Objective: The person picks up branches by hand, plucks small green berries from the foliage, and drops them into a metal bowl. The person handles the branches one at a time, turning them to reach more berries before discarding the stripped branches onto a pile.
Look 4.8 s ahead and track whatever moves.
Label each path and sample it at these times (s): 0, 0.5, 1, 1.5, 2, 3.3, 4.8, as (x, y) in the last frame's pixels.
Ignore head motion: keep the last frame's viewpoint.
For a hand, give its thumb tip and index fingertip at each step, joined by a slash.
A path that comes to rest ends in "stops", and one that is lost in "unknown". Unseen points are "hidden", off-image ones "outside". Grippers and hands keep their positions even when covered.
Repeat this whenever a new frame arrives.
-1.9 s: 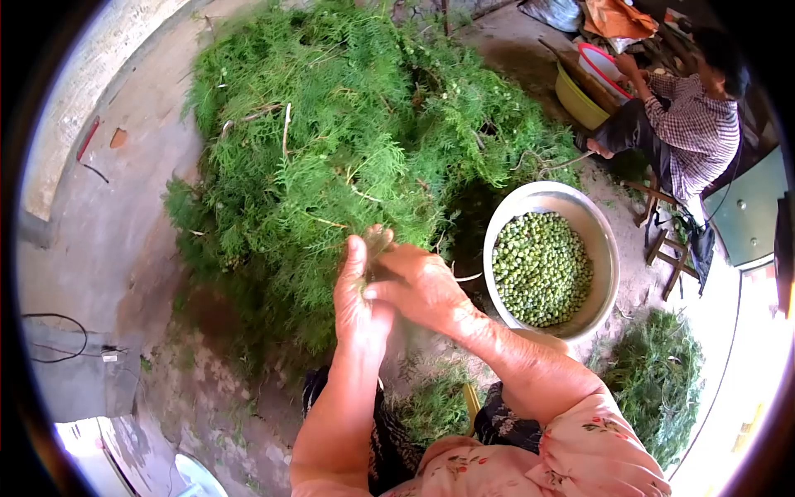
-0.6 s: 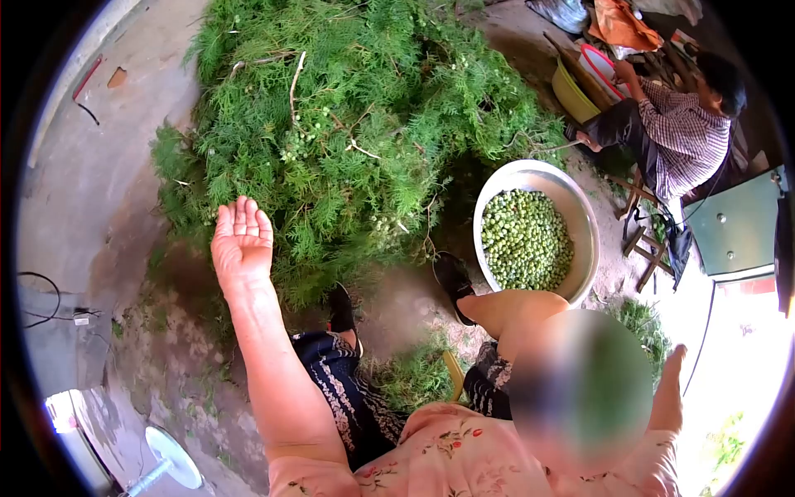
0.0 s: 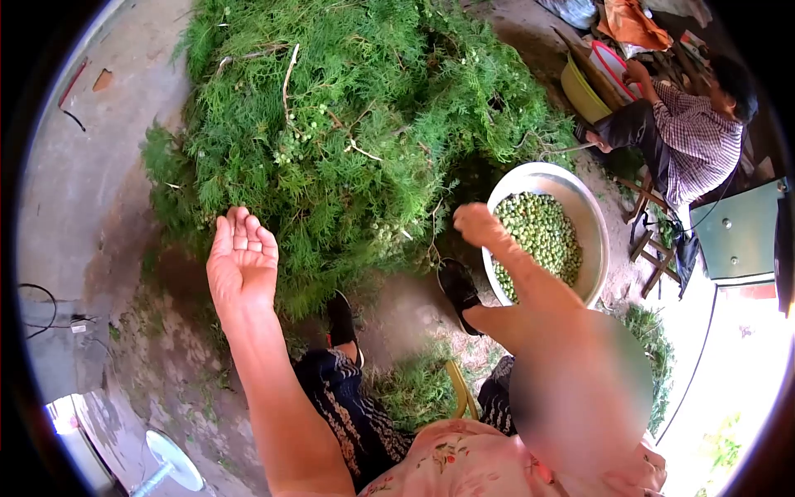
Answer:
cypress branch with green berries: (395, 242) (395, 242) (400, 275) (411, 274) (400, 257) (464, 428) (437, 415)
left hand: (219, 216)/(232, 212) (245, 204)/(261, 193) (250, 201)/(263, 197) (253, 202)/(270, 192) (263, 206)/(274, 201) (458, 443)/(441, 467) (442, 427)/(436, 418)
right hand: (461, 226)/(461, 224) (431, 226)/(427, 208) (433, 266)/(433, 256) (449, 271)/(449, 263) (431, 266)/(431, 265) (514, 431)/(524, 417) (487, 417)/(482, 407)

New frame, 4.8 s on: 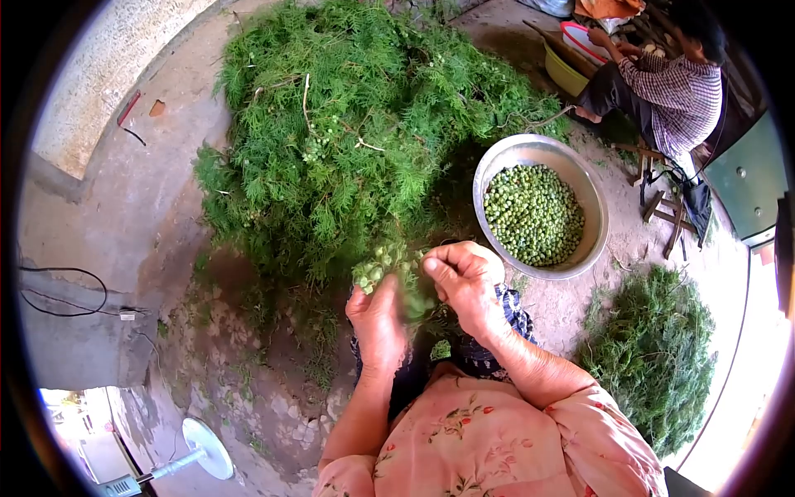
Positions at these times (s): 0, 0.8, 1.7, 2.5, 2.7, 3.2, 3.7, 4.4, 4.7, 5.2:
cypress branch with green berries: (390, 270) (385, 280) (381, 281) (383, 286) stops
left hand: (394, 279)/(388, 269) (391, 287)/(387, 282) (385, 286)/(378, 284) (385, 286)/(376, 285) (389, 289)/(382, 285) (395, 287)/(390, 281) (401, 293)/(398, 287) (403, 293)/(395, 286) (401, 291)/(394, 285) (395, 294)/(387, 280)
right hand: (426, 265)/(425, 262) (412, 264)/(407, 265) (417, 266)/(412, 270) (410, 273)/(409, 271) (400, 277)/(396, 275) (419, 264)/(417, 255) (414, 265)/(410, 271) (416, 264)/(410, 270) (412, 267)/(408, 272) (421, 261)/(420, 267)

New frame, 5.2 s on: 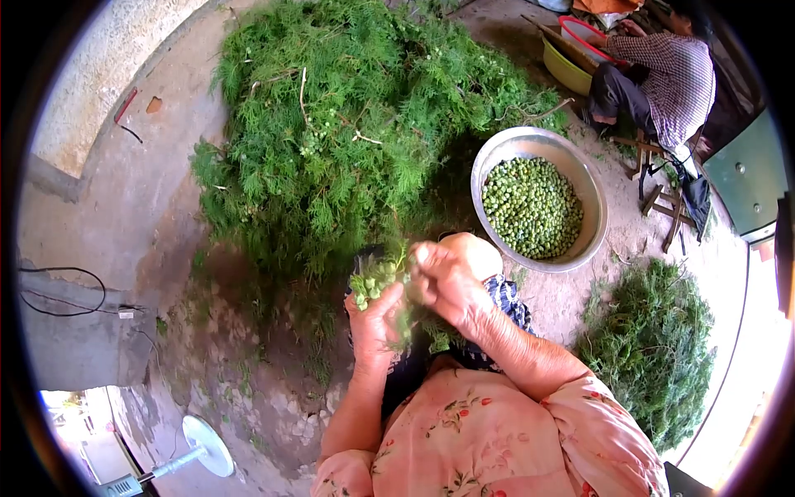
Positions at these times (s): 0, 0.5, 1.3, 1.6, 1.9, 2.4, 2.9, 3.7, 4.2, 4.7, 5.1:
left hand: (393, 284)/(385, 271) (394, 282)/(386, 273) (409, 288)/(401, 289) (407, 281)/(408, 292) (409, 283)/(405, 290) (400, 279)/(395, 274) (388, 277)/(382, 271) (383, 275)/(364, 275) (385, 276)/(377, 273) (397, 284)/(392, 276) (394, 286)/(388, 279)
right hand: (419, 251)/(418, 258) (403, 276)/(398, 268) (408, 264)/(404, 263) (406, 278)/(401, 257) (407, 276)/(406, 264) (427, 248)/(415, 247) (423, 250)/(417, 249) (430, 303)/(425, 301) (549, 194)/(550, 175) (526, 191)/(523, 179) (402, 268)/(399, 261)

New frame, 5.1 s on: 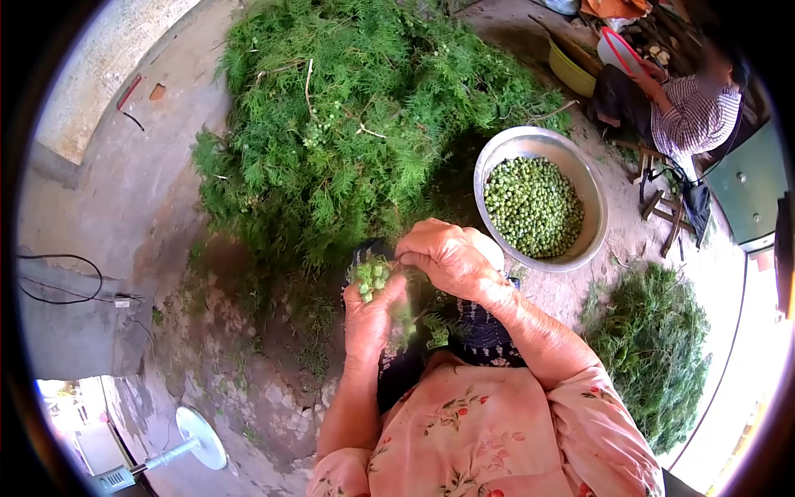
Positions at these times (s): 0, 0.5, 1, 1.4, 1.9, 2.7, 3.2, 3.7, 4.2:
cypress branch with green berries: (379, 280) (382, 258) (392, 150) (392, 107) (403, 106) (417, 111) (412, 112) (410, 123) (412, 119)
left hand: (398, 279)/(392, 271) (388, 261)/(383, 251) (400, 147)/(396, 139) (397, 105)/(397, 97) (402, 102)/(402, 98) (416, 106)/(416, 102) (414, 109)/(412, 104) (419, 120)/(416, 117) (417, 113)/(416, 109)
right hand: (408, 260)/(404, 253) (417, 236)/(415, 233) (422, 140)/(423, 116) (406, 105)/(407, 94) (417, 95)/(417, 88) (424, 94)/(421, 89) (435, 86)/(431, 87) (420, 108)/(413, 97) (429, 94)/(425, 91)

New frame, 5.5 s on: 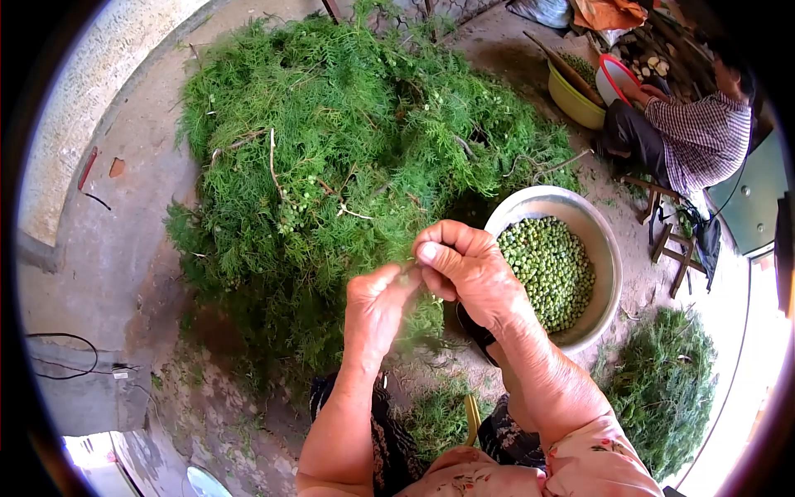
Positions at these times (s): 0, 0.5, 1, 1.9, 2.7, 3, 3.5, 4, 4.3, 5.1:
cypress branch with green berries: (407, 288) (412, 314) (414, 295) (402, 283) (416, 254) (417, 270) (407, 268) (433, 272) (413, 256) (396, 257)
left hand: (414, 274)/(423, 264) (407, 276)/(419, 265) (392, 255)/(395, 256) (379, 244)/(383, 243) (448, 296)/(438, 262) (428, 287)/(425, 261) (402, 268)/(393, 242) (445, 318)/(472, 302) (382, 289)/(412, 261) (408, 263)/(417, 254)
right hand: (421, 244)/(416, 250) (410, 277)/(404, 264) (532, 203)/(530, 189) (419, 290)/(414, 281) (433, 264)/(424, 257) (469, 221)/(459, 215) (449, 267)/(445, 276) (441, 259)/(438, 265) (441, 254)/(435, 249) (426, 279)/(417, 275)

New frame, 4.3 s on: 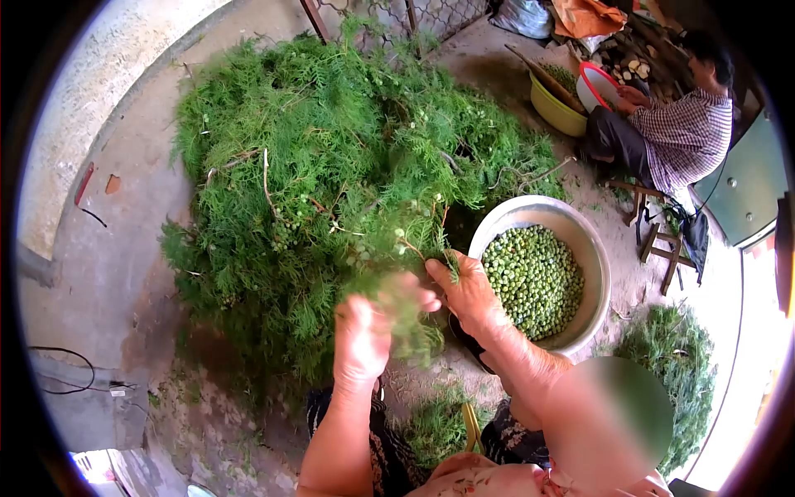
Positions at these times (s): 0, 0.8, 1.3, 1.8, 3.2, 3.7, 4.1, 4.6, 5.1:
cypress branch with green berries: (404, 267) (388, 268) (371, 273) (384, 266) (384, 274) (387, 274) (379, 273) (373, 271) (370, 272)
left hand: (377, 296)/(403, 270) (399, 272)/(407, 263) (377, 272)/(378, 281) (390, 280)/(394, 282) (397, 289)/(398, 291) (399, 291)/(397, 292) (394, 291)/(394, 290) (388, 299)/(391, 291) (383, 295)/(390, 299)
right hand: (430, 264)/(424, 259) (417, 287)/(409, 284) (390, 318)/(386, 297) (435, 238)/(428, 237) (420, 262)/(419, 249) (421, 254)/(414, 259) (427, 258)/(422, 255) (385, 309)/(388, 275) (393, 299)/(384, 278)

